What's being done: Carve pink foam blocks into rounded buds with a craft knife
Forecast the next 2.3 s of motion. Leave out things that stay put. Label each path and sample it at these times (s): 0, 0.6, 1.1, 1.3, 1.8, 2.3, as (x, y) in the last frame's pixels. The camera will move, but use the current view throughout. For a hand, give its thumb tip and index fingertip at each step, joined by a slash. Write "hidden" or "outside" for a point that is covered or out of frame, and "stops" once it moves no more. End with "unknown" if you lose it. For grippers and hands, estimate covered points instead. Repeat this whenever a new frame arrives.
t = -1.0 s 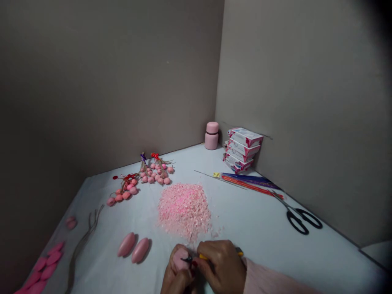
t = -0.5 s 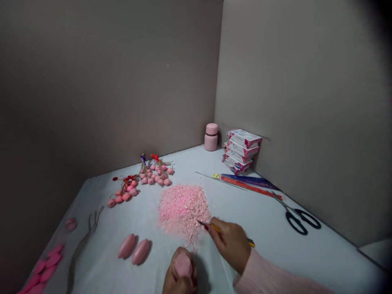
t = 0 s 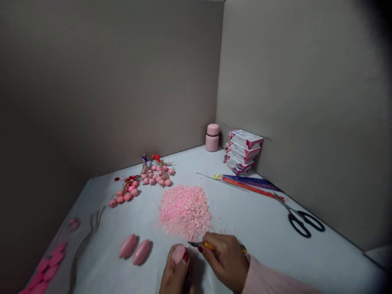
pink foam piece: (179, 254) (187, 252) (186, 259) (186, 263) (188, 258) (188, 261)
yellow craft knife: (214, 247) (214, 254) (214, 262) (213, 262) (217, 257) (215, 258)
left hand: (189, 249)/(189, 261) (195, 256)/(192, 241) unknown
right hand: (201, 244)/(207, 256) (201, 255)/(206, 265) (198, 267)/(205, 274) (198, 263)/(204, 269) (204, 258)/(210, 265) (201, 259)/(208, 265)

